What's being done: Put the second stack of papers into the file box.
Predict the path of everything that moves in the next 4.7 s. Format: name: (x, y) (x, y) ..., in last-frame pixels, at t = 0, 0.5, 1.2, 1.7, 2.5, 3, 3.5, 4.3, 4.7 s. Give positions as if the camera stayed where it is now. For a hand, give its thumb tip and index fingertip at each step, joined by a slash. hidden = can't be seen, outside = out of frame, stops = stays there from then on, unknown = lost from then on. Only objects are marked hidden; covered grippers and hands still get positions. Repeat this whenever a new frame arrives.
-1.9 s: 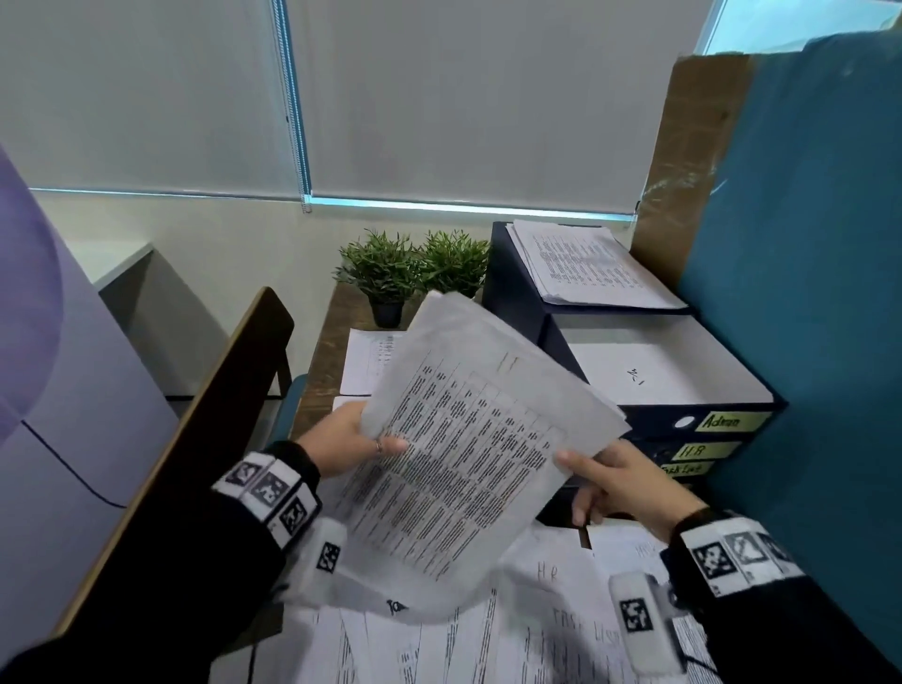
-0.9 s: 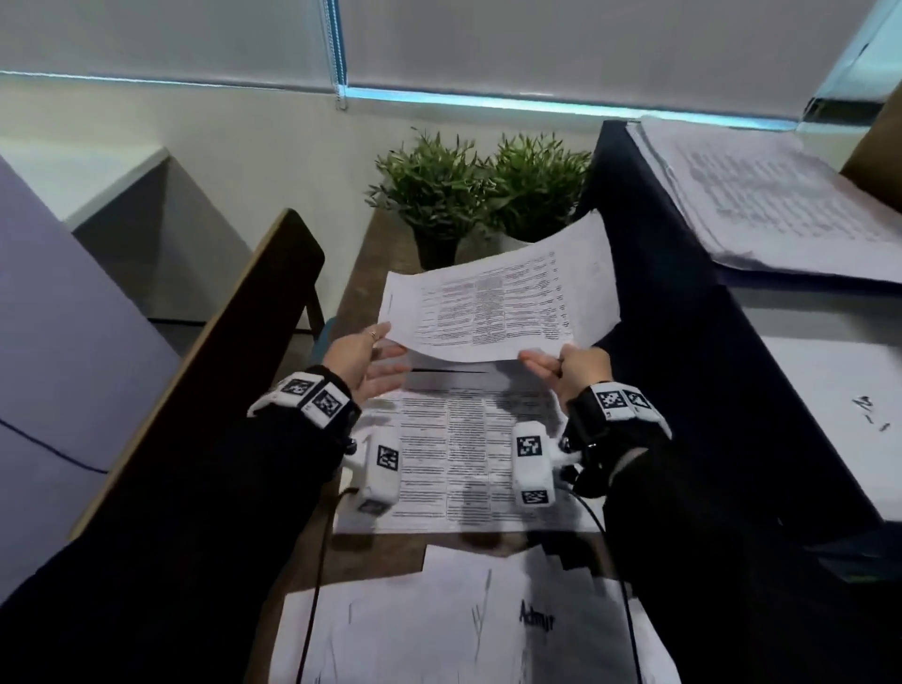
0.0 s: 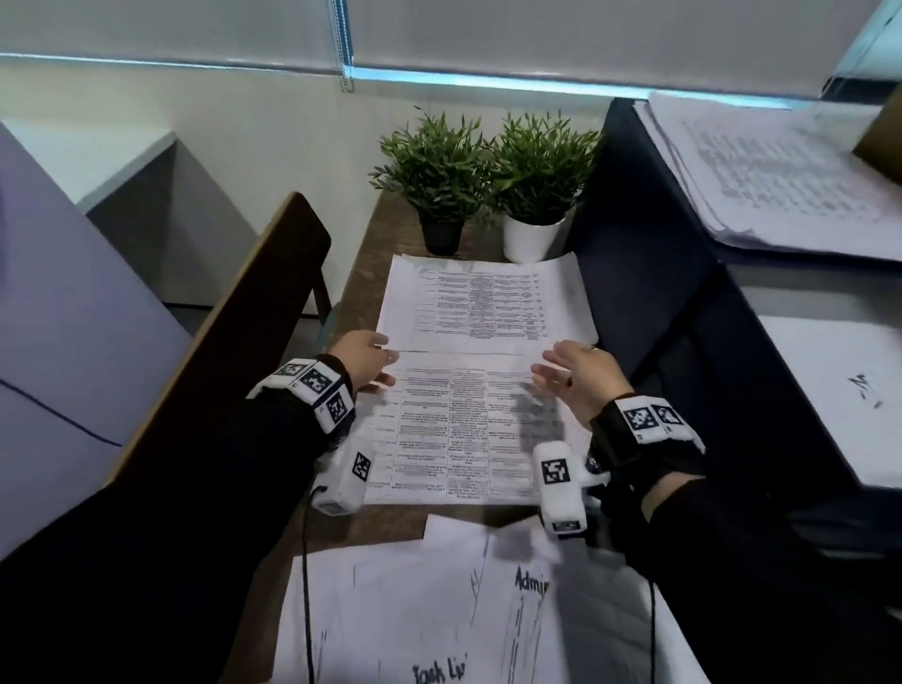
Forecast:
left hand: (394, 356)/(387, 341) (439, 647)/(460, 624) outside outside/(519, 666) (503, 674)/(507, 637) outside/(513, 668) outside (491, 660)/(488, 618) outside
right hand: (553, 345)/(552, 347) (693, 636)/(642, 611) outside outside outside outside outside outside outside

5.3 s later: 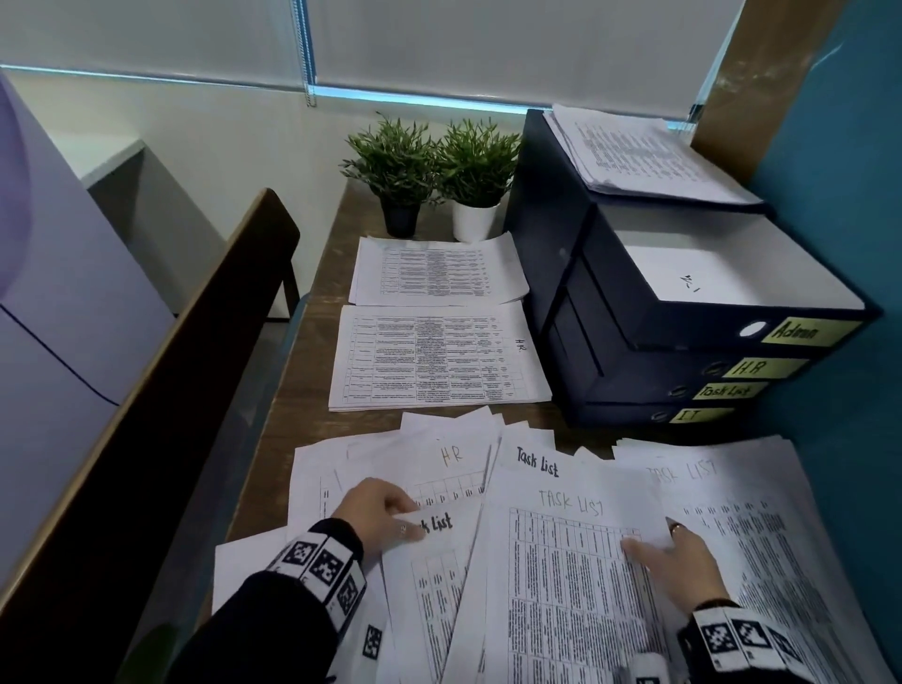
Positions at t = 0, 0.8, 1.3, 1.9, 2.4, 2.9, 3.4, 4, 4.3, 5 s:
paper stack marked Task List: (571, 585) (521, 551) (409, 426) (479, 523) (489, 518) (484, 517) (470, 469) (494, 362) (509, 365) (758, 497)
left hand: (425, 534)/(419, 518) (324, 380)/(330, 364) (301, 259)/(303, 237) (385, 431)/(385, 407) (413, 438)/(406, 429) (368, 403)/(381, 403) (418, 424)/(412, 387) (456, 362)/(447, 337) (445, 364)/(433, 343) (590, 494)/(584, 468)
right hand: (625, 544)/(640, 540) (593, 481)/(593, 490) (504, 335)/(504, 314) (547, 465)/(550, 457) (557, 484)/(573, 491) (572, 495)/(565, 487) (539, 421)/(551, 397) (537, 387)/(558, 366) (572, 385)/(579, 412) (850, 493)/(832, 489)

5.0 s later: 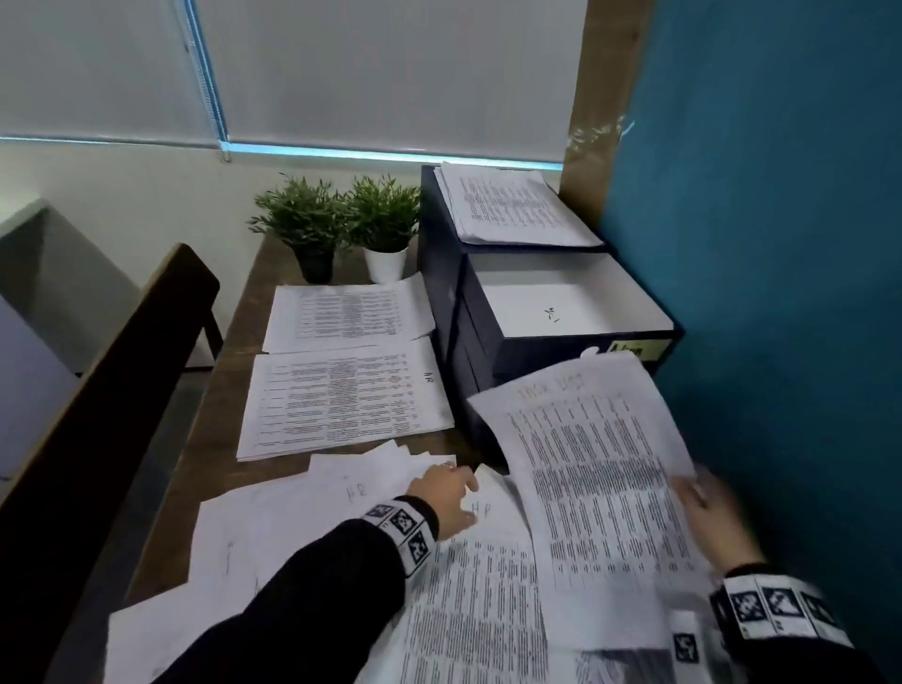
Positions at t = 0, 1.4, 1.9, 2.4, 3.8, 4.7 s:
paper stack marked Task List: (606, 494) hidden hidden (573, 578) (583, 571) (583, 571)
paper sheets marked HR: (472, 599) (426, 609) (426, 609) (426, 609) (448, 617) (461, 630)
left hand: (476, 510)/(474, 487) (389, 457)/(399, 449) (323, 489)/(322, 477) (295, 508)/(294, 491) (378, 530)/(364, 507) (351, 531)/(361, 530)

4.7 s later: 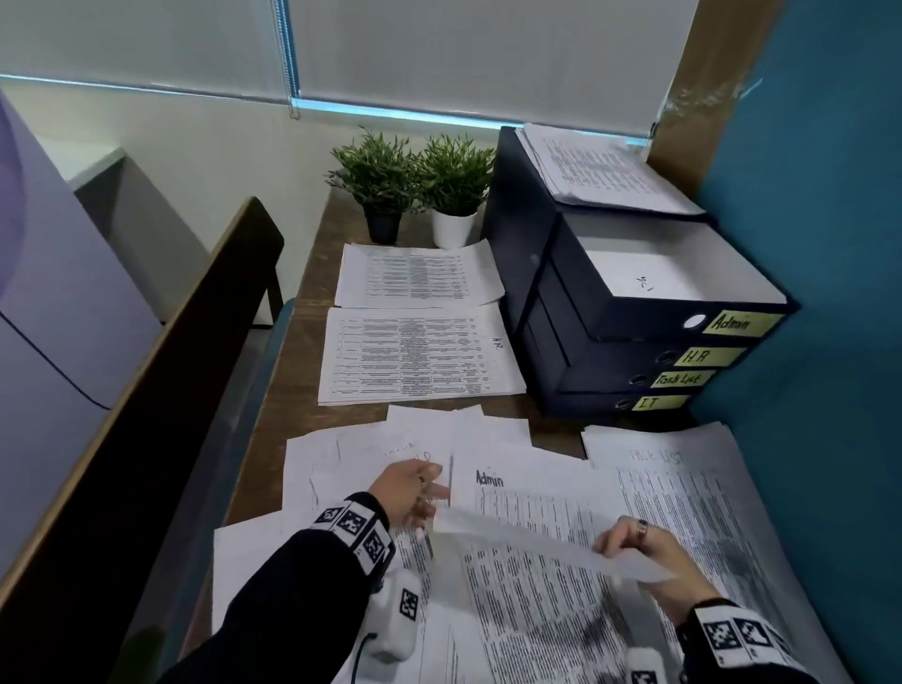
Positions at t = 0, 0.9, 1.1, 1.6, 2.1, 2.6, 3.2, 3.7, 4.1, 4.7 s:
paper sheets marked Admin: hidden hidden hidden hidden hidden hidden (463, 475) (450, 458) stops
left hand: (433, 479)/(444, 479) (380, 454)/(391, 450) (390, 514)/(375, 454) (408, 492)/(415, 486) (383, 507)/(375, 454) (401, 518)/(406, 489) (391, 480)/(383, 467) (382, 474)/(386, 473) (379, 461)/(392, 462) (381, 467)/(394, 466)
right hand: (609, 563)/(610, 563) (585, 529)/(611, 487) (594, 543)/(593, 527) (569, 557)/(565, 521) (579, 574)/(580, 511) (582, 583)/(586, 578) (587, 573)/(592, 565) (572, 573)/(567, 550) stops

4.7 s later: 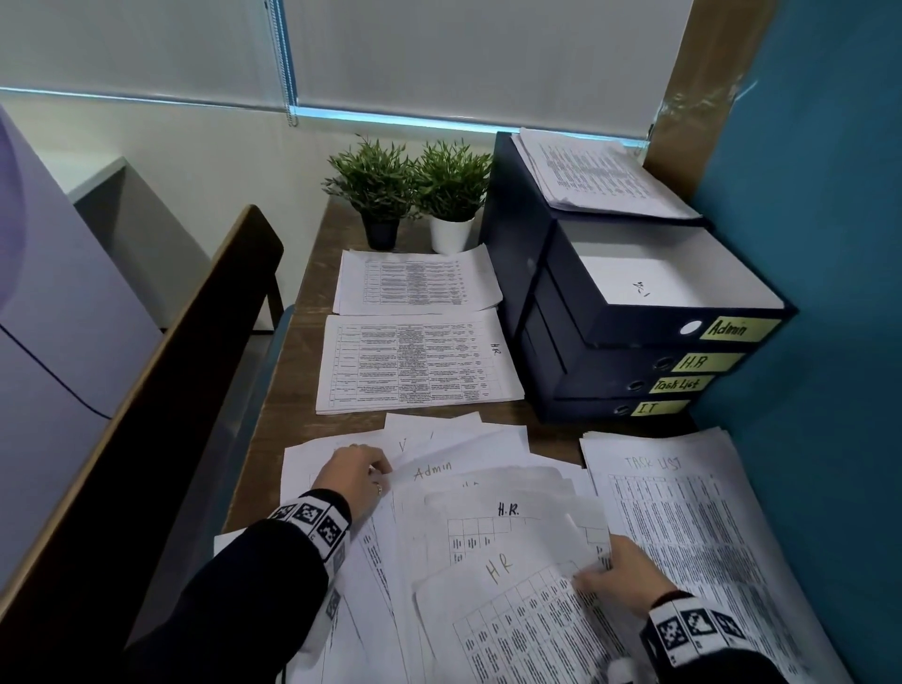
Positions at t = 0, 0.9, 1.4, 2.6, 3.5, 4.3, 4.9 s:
paper sheets marked HR: (521, 599) (540, 565) (540, 565) hidden hidden (531, 466) (519, 500)
paper sheets marked Admin: (451, 463) (397, 420) (410, 335) (521, 463) (510, 577) (511, 577) (516, 595)
left hand: (377, 477)/(390, 476) (310, 317)/(356, 305) (288, 189)/(288, 84) (404, 367)/(426, 391) (462, 530)/(462, 526) (484, 510)/(469, 479) (461, 544)/(468, 532)
right hand: (572, 588)/(570, 563) (579, 533)/(622, 475) (494, 290)/(492, 257) (574, 441)/(575, 421) (575, 594)/(580, 565) (569, 603)/(570, 569) (571, 608)/(566, 564)

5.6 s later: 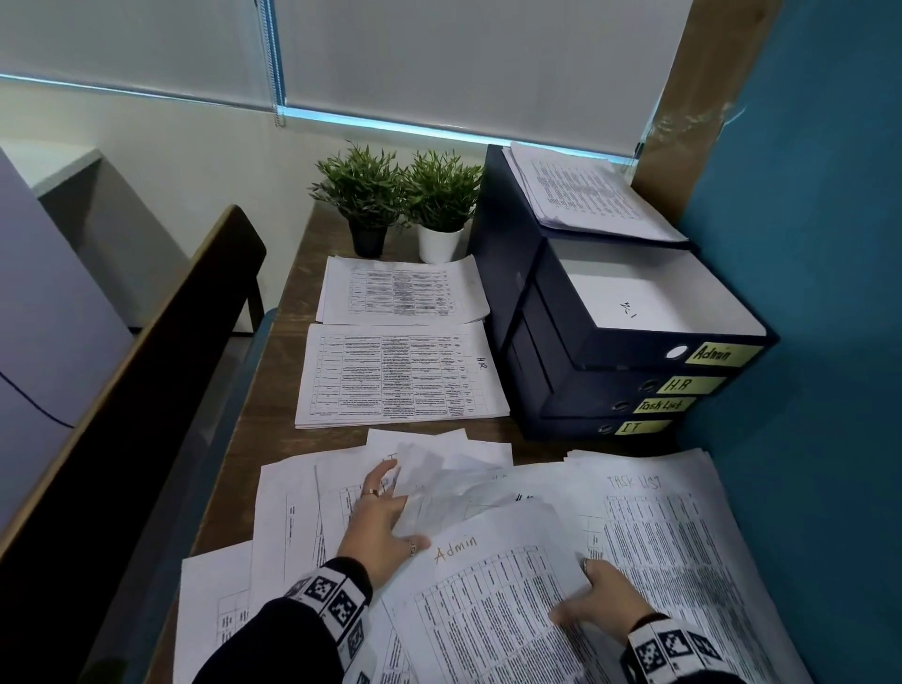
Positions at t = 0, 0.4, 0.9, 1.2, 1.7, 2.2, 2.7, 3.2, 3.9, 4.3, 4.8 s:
paper sheets marked Admin: (490, 606) (491, 602) (493, 603) (494, 604) (496, 598) (493, 596) (476, 594) stops
left hand: (434, 543)/(432, 510) (436, 532)/(445, 501) (433, 535)/(442, 522) (437, 548)/(428, 516) (439, 551)/(441, 543) (428, 540)/(414, 507) (353, 496)/(314, 475) (362, 500)/(353, 504) (397, 497)/(380, 487) (394, 496)/(389, 511) (365, 499)/(377, 460)
right hand: (557, 630)/(548, 590) (556, 621)/(561, 581) (547, 615)/(550, 580) (550, 619)/(554, 584) (551, 621)/(550, 583) (550, 618)/(549, 579) (533, 598)/(533, 556) (532, 598)/(533, 563) (534, 610)/(533, 569) (542, 599)/(541, 555) (539, 613)/(534, 578)

